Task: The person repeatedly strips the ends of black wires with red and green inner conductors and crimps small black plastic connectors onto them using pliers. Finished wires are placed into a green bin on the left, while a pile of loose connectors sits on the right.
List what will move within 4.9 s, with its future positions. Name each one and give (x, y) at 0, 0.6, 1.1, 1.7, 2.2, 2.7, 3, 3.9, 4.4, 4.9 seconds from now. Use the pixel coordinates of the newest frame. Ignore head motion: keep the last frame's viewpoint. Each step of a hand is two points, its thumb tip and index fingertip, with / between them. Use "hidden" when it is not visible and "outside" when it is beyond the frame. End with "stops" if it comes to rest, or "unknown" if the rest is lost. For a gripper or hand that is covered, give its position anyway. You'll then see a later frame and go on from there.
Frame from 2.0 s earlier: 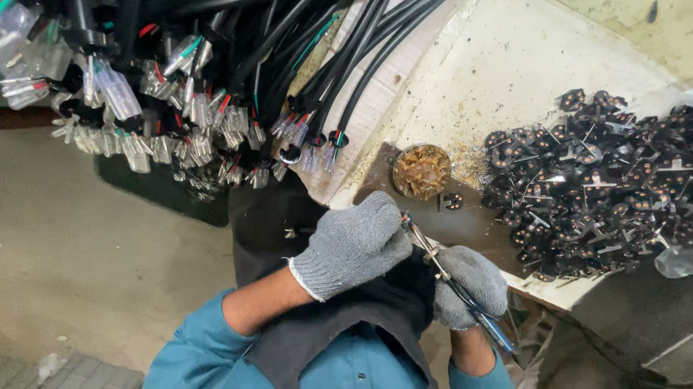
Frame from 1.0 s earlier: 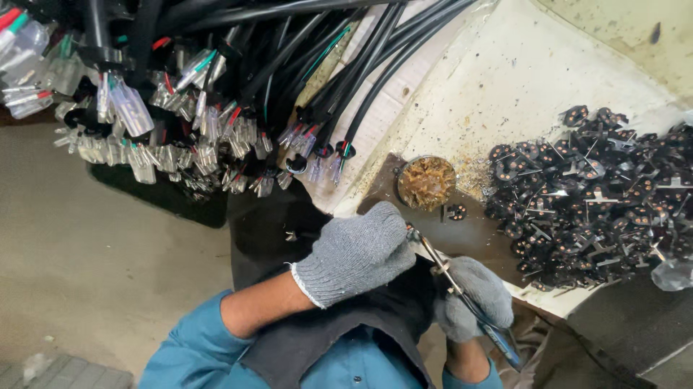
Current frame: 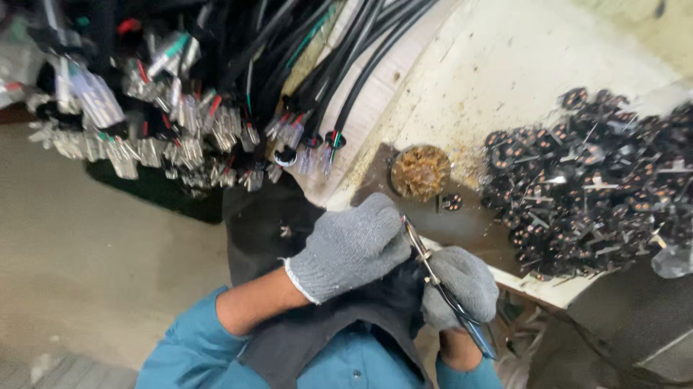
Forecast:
blue-handled soldering iron: (448, 296) (458, 286) (502, 292) (465, 232) (510, 219) (499, 217) (489, 253) (458, 229) (455, 245) (461, 234)
black cable with red and green wires: (344, 227) (343, 225) (345, 224) (344, 225) (328, 218) (327, 217) (328, 217) (329, 218) (287, 254) outside
small round black connector: hidden hidden hidden hidden hidden (493, 181) (467, 219) (454, 213) (446, 210) hidden
left hand: (410, 242)/(396, 227) (408, 238)/(396, 226) (406, 239)/(395, 226) (403, 231)/(389, 223) (387, 218)/(372, 211) (388, 221)/(369, 216) (391, 226)/(373, 218) (384, 222)/(370, 218) (323, 255)/(331, 232) outside
right hand: (436, 264)/(435, 257) (430, 266)/(434, 252) (488, 296)/(497, 271) (435, 223)/(448, 216) (475, 216)/(493, 210) (490, 193)/(510, 184) (489, 221)/(497, 213) (448, 222)/(464, 201) (437, 219)/(449, 212) (441, 215)/(460, 212)

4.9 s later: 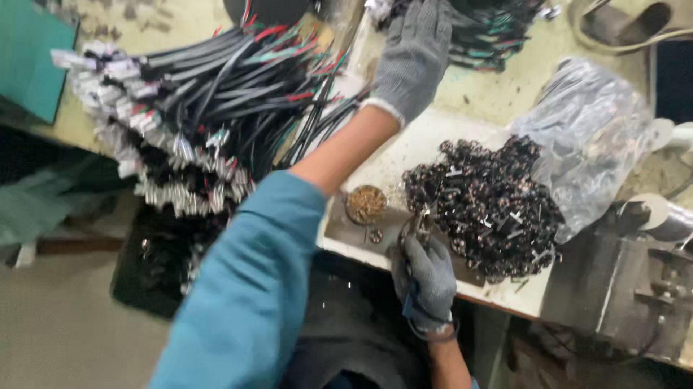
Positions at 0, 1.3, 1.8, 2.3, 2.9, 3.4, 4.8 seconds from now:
blue-handled soldering iron: (415, 263) (444, 288) (425, 295) (420, 304) (421, 296) (406, 281) (431, 324)
black cable with red and green wires: hidden (349, 304) (343, 311) (333, 296) (337, 316) (319, 261) (323, 274)
small round black connector: (375, 234) (375, 234) (375, 234) (375, 234) (375, 234) (367, 238) (368, 248)
left hand: (391, 58)/(397, 19) (372, 302)/(369, 294) (362, 318)/(359, 294) (362, 290)/(366, 290) (369, 304)/(365, 294) (361, 255)/(347, 256) (377, 276)/(367, 269)
right hand: (398, 253)/(407, 243) (407, 295)/(441, 272) (388, 305)/(416, 273) (379, 318)/(390, 288) (388, 302)/(416, 273) (388, 274)/(396, 260) (415, 305)/(414, 296)

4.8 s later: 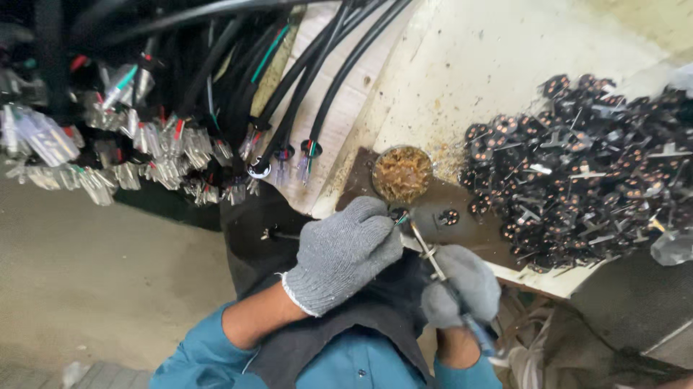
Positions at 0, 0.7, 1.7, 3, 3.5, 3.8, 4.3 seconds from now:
blue-handled soldering iron: (453, 292) (468, 281) (470, 277) (473, 266) (455, 273) (483, 276) (440, 258)
right hand: (438, 268)/(438, 253) (449, 268)/(450, 256) (452, 265)/(446, 247) (490, 269)/(491, 244) (455, 280)/(470, 247) (499, 276)/(462, 244) (431, 268)/(438, 236)

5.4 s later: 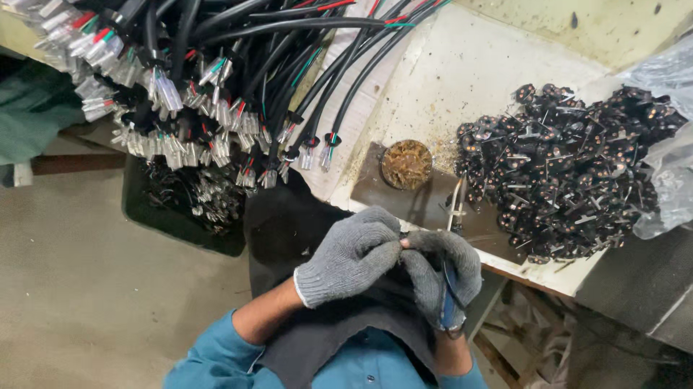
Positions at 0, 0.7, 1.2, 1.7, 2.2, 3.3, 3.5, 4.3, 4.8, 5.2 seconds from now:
blue-handled soldering iron: (449, 261) (459, 256) (457, 258) (467, 251) (427, 247) (422, 241) (425, 244) (462, 272) stops
black cable with red and green wires: (355, 247) (356, 247) (355, 245) (328, 220) (350, 236) stops
small round black connector: hidden (404, 226) (402, 231) hidden hidden (390, 206) stops
left hand: (397, 249)/(395, 246) (395, 255)/(394, 249) (401, 263)/(400, 249) (384, 214)/(374, 214) (383, 220)/(390, 217) (386, 226)/(383, 212) (389, 233)/(384, 218) (399, 240)/(388, 223) stops
right hand: (407, 255)/(433, 237) (411, 259)/(453, 235) (416, 261)/(458, 234) (431, 237)/(470, 230) (394, 230)/(405, 223) (385, 227)/(407, 215) (395, 227)/(412, 217) (438, 257)/(433, 246) (437, 258)/(442, 245) (433, 261)/(433, 248)

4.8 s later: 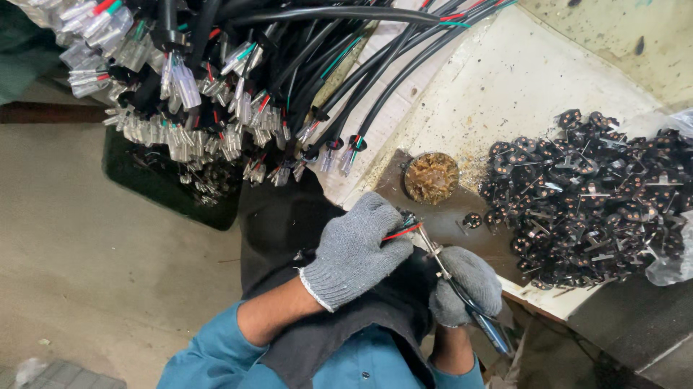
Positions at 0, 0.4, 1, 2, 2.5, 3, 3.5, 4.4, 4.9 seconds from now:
blue-handled soldering iron: (459, 290) (460, 285) (585, 352) (483, 277) (477, 276) (437, 266) (428, 267) (428, 248) (460, 255)
small round black connector: (409, 219) (408, 218) (407, 217) (405, 218) (417, 223) hidden hidden (406, 215) (419, 232)
left hand: (409, 248)/(398, 227) (409, 244)/(398, 225) (409, 243)/(395, 227) (407, 248)/(394, 227) (416, 254)/(402, 232) (416, 254)/(397, 235) (411, 250)/(396, 231) (394, 240)/(395, 232) (405, 266)/(400, 249)
right hand: (439, 265)/(445, 253) (435, 269)/(435, 254) (477, 251)/(489, 238) (466, 280)/(498, 253) (466, 267)/(448, 237) (455, 266)/(442, 243) (465, 241)/(446, 227) (393, 234)/(425, 226) (411, 253)/(460, 226)

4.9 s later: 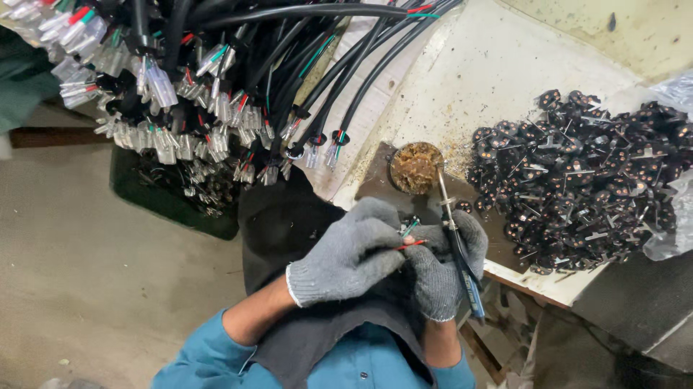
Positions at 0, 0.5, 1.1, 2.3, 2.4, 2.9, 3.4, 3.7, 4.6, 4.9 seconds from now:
blue-handled soldering iron: (458, 246) (458, 248) (461, 254) (430, 254) (451, 265) (433, 289) (445, 287) (439, 290) (444, 290) (455, 278)
black cable with red and green wires: (355, 242) (355, 248) (358, 246) (341, 231) stops
small round black connector: (410, 224) (406, 229) (411, 231) (400, 212) stops
left hand: (399, 259)/(394, 242) (398, 255)/(398, 244) (403, 257)/(399, 242) (398, 232)/(384, 226) (398, 234)/(383, 228) (407, 243)/(388, 232) (403, 234)/(384, 228) (406, 237)/(386, 232) (407, 241)/(388, 234) (406, 232)/(386, 224)
right hand: (409, 249)/(456, 218) (404, 256)/(453, 220) (412, 251)/(459, 231) (427, 238)/(444, 225) (435, 251)/(445, 233) (422, 275)/(427, 263) (428, 269)/(426, 262) (427, 275)/(428, 264) (430, 268)/(428, 259) (437, 262)/(435, 251)

